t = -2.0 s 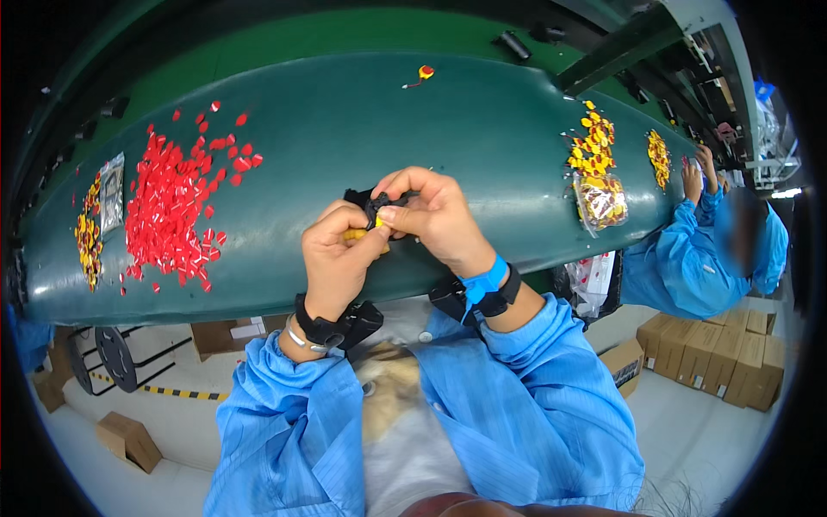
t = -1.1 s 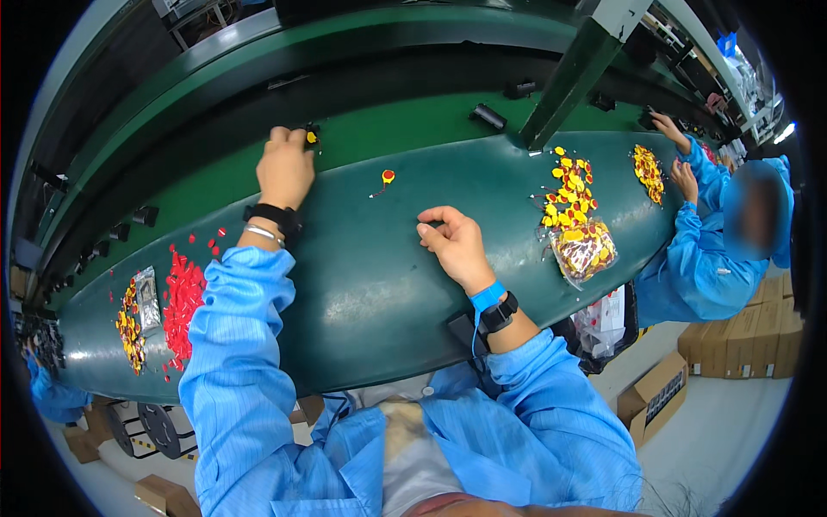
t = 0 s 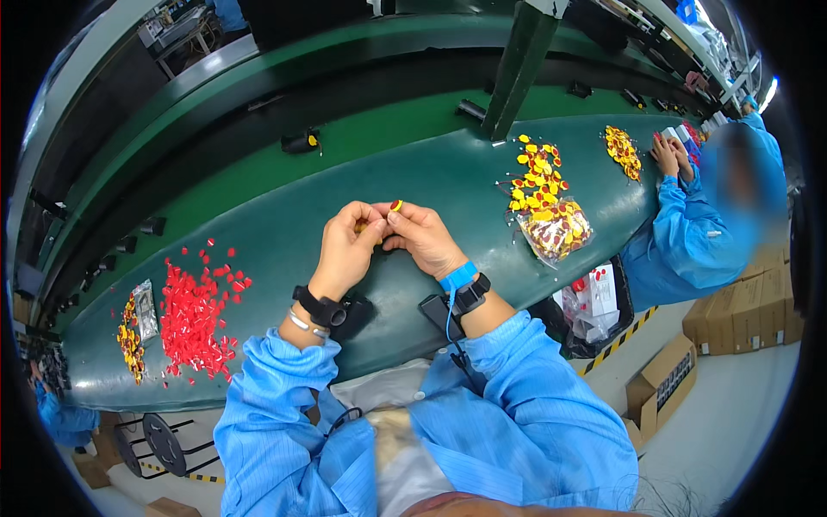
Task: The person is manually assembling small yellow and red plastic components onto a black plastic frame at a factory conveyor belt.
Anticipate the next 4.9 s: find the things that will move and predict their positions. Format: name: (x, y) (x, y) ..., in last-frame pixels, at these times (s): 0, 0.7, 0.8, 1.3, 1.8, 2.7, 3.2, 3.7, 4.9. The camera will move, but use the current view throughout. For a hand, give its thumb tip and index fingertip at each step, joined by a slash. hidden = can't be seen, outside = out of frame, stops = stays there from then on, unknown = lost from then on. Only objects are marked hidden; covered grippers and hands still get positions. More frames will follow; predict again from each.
yellow wired component: (397, 206) (383, 226) (379, 228) (374, 235) (390, 234) (384, 230) (384, 230) (378, 239) (371, 241)
red adhesive backing: hidden hidden hidden hidden (333, 224) (182, 252) hidden hidden hidden
left hand: (381, 220)/(379, 222) (373, 240)/(374, 231) (374, 242)/(375, 234) (371, 239)/(373, 237) (319, 229)/(320, 230) (191, 268)/(188, 269) (367, 261)/(358, 240) (378, 258)/(371, 225) (368, 258)/(363, 235)
right hand: (391, 214)/(379, 212) (392, 224)/(392, 236) (390, 226)/(392, 238) (390, 231)/(393, 239) (401, 230)/(406, 243) (395, 225)/(398, 234) (394, 225)/(396, 233) (392, 234)/(395, 244) (382, 241)/(386, 249)

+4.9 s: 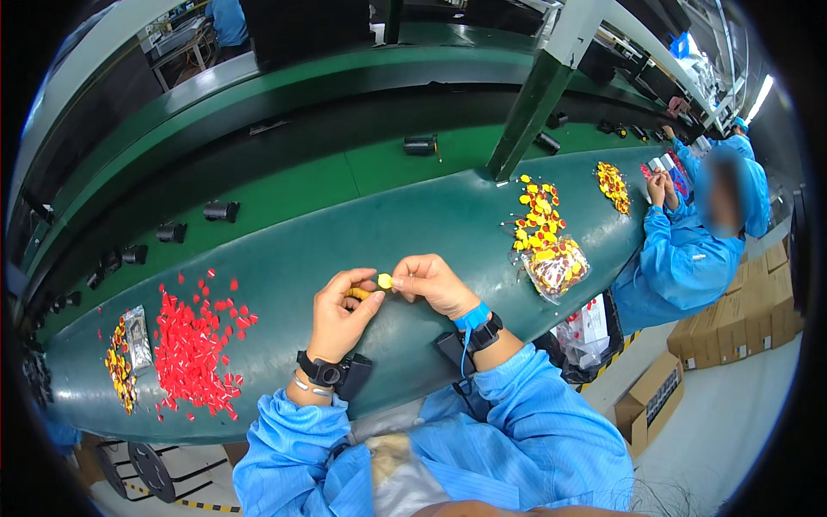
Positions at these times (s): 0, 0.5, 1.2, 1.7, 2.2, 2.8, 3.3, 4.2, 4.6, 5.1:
yellow wired component: (385, 280) (379, 273) (367, 253) (347, 256) (376, 250) (391, 256) (399, 252) (382, 254) stops
left hand: (381, 297)/(374, 274) (351, 277)/(355, 275) (450, 247)/(460, 265) (472, 240)/(466, 263) (306, 259)/(318, 288) (367, 278)/(370, 272) (515, 411)/(532, 412) (432, 328)/(431, 313) (422, 318)/(421, 300) (425, 316)/(423, 298)
right hand: (394, 280)/(397, 288) (389, 273)/(392, 281) (396, 260)/(396, 270) (386, 240)/(383, 254) (384, 255)/(387, 266) (401, 258)/(400, 263) (407, 253)/(407, 260) (393, 258)/(394, 266) stops

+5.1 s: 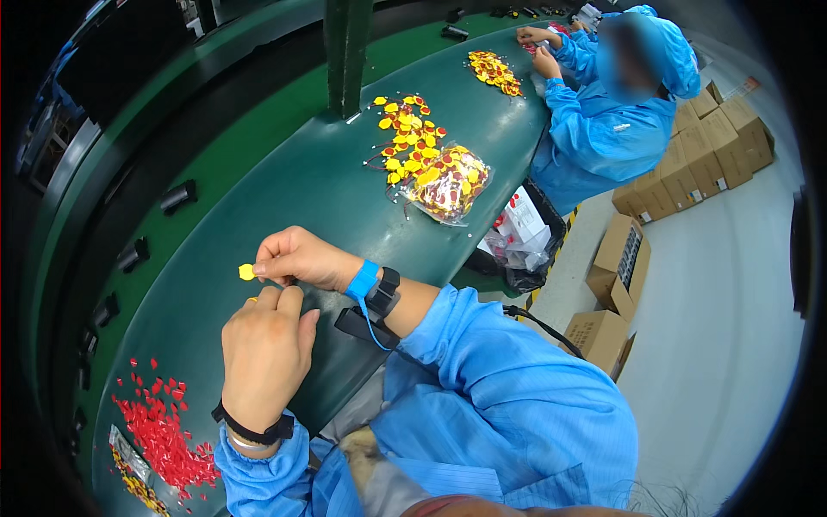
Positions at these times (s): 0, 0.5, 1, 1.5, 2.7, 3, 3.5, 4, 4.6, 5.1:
black plastic frame: (105, 310) (105, 310) (105, 310) (105, 310) (105, 310) (105, 310) (145, 244) (175, 303) (249, 405) (249, 415)
yellow wired component: (247, 271) (246, 275) (241, 277) (238, 280) (248, 271) (236, 280) (227, 285) (239, 269) (252, 425) (256, 418)
left hand: (309, 320)/(296, 303) (306, 319)/(293, 302) (303, 317)/(290, 300) (304, 317)/(289, 300) (281, 302)/(274, 289) (273, 304)/(264, 296) (133, 242)/(141, 250) (168, 302)/(179, 303) (277, 381)/(274, 376) (285, 385)/(282, 378)
right hand: (257, 271)/(263, 276) (257, 272)/(263, 277) (257, 272)/(262, 279) (259, 271)/(265, 277) (259, 267)/(265, 275) (261, 266)/(268, 273) (261, 269)/(269, 275) (270, 247)/(277, 257) (283, 364)/(292, 369) (288, 367)/(298, 369)

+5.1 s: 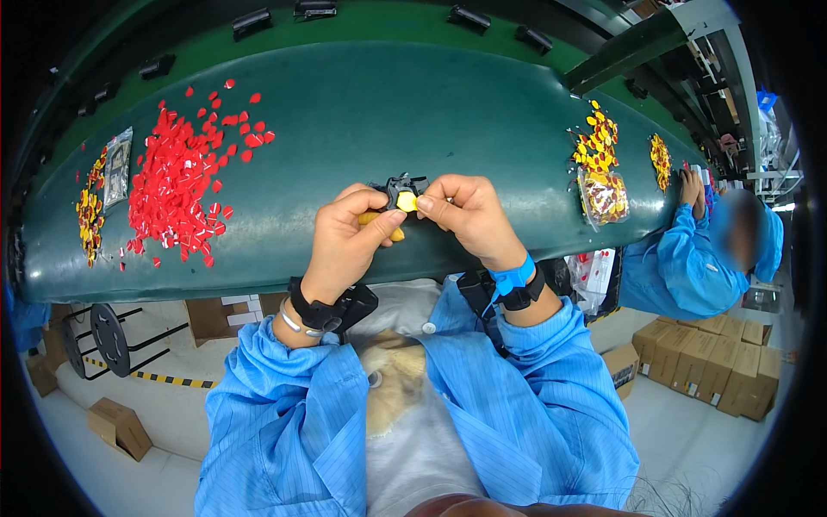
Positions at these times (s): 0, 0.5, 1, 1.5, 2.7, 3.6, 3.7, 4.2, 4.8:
black plastic frame: (402, 193) (402, 195) (402, 193) (433, 108) (555, 26) stops
yellow wired component: (406, 202) (406, 204) (403, 208) (435, 129) (558, 36) stops
yellow wired component: hidden hidden hidden hidden (508, 114) (462, 161) (460, 161) (494, 167) (498, 123)
left hand: (398, 215)/(396, 207) (398, 215)/(395, 215) (395, 218)/(390, 221) (398, 148)/(390, 142) (480, 121)/(477, 114) (456, 168)/(453, 165) (453, 167)/(450, 166) (320, 92)/(323, 89) (319, 43)/(317, 45)
right hand: (420, 202)/(422, 212) (415, 203)/(425, 211) (399, 212)/(410, 204) (456, 166)/(467, 127) (550, 115)/(542, 112) (479, 162)/(475, 173) (476, 162)/(472, 173) (508, 164)/(502, 174) (510, 128)/(508, 139)

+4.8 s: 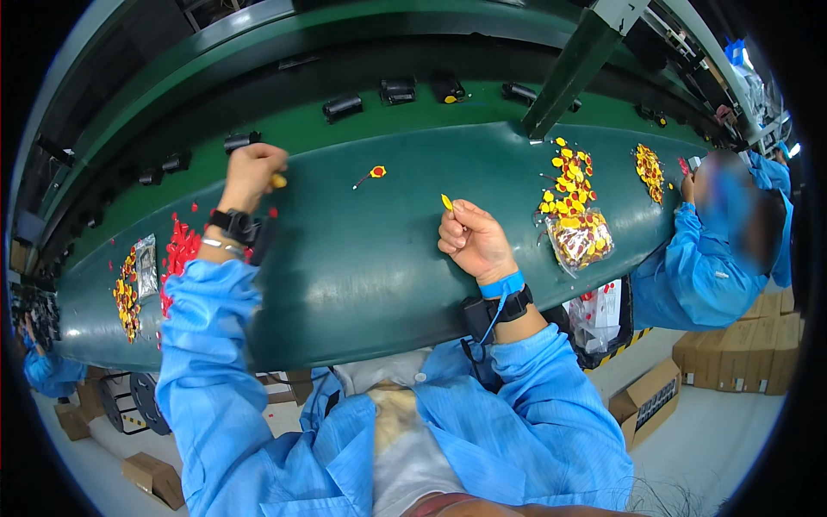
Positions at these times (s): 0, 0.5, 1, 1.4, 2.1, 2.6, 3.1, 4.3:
black plastic frame: (176, 162) (176, 162) (268, 134) (301, 134) (352, 303) (337, 314) (327, 312) (316, 289)
yellow wired component: (447, 202) (466, 173) (446, 180) (446, 193) (330, 334) (315, 337) (311, 328) (307, 300)
left hand: (287, 155)/(286, 157) (345, 105)/(347, 113) (250, 131)/(254, 143) (304, 139)/(297, 151) (379, 299)/(374, 293) (379, 306)/(373, 301) (375, 303)/(370, 302) (354, 279)/(348, 280)
right hand: (461, 203)/(460, 215) (456, 207)/(454, 214) (457, 207)/(454, 215) (460, 207)/(457, 216) (398, 277)/(400, 288) (391, 284)/(397, 296) (386, 286)/(398, 295) (369, 280)/(370, 256)

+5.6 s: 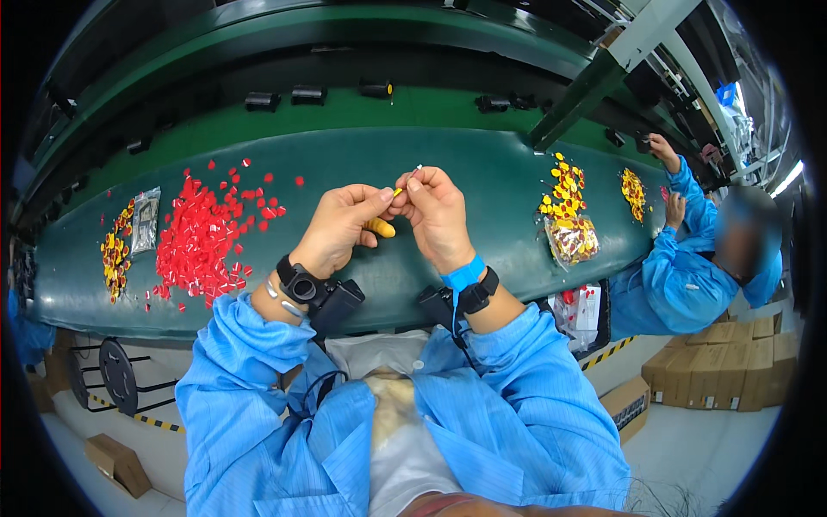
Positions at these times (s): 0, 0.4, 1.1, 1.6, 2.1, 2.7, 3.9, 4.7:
yellow wired component: (397, 193) (391, 245) (395, 235) (410, 236) (422, 213) (423, 208) (447, 237) (427, 212)
left hand: (388, 195)/(391, 202) (389, 237)/(383, 244) (386, 245)/(387, 241) (230, 174)/(232, 173) (217, 197)/(223, 190) (318, 316)/(320, 315) (372, 285)/(371, 283) (373, 334)/(372, 327)
right hand: (415, 178)/(412, 179) (405, 235)/(407, 234) (404, 238)/(406, 248) (417, 235)/(417, 243) (430, 214)/(429, 221) (433, 211)/(432, 212) (448, 231)/(447, 233) (436, 213)/(435, 216)

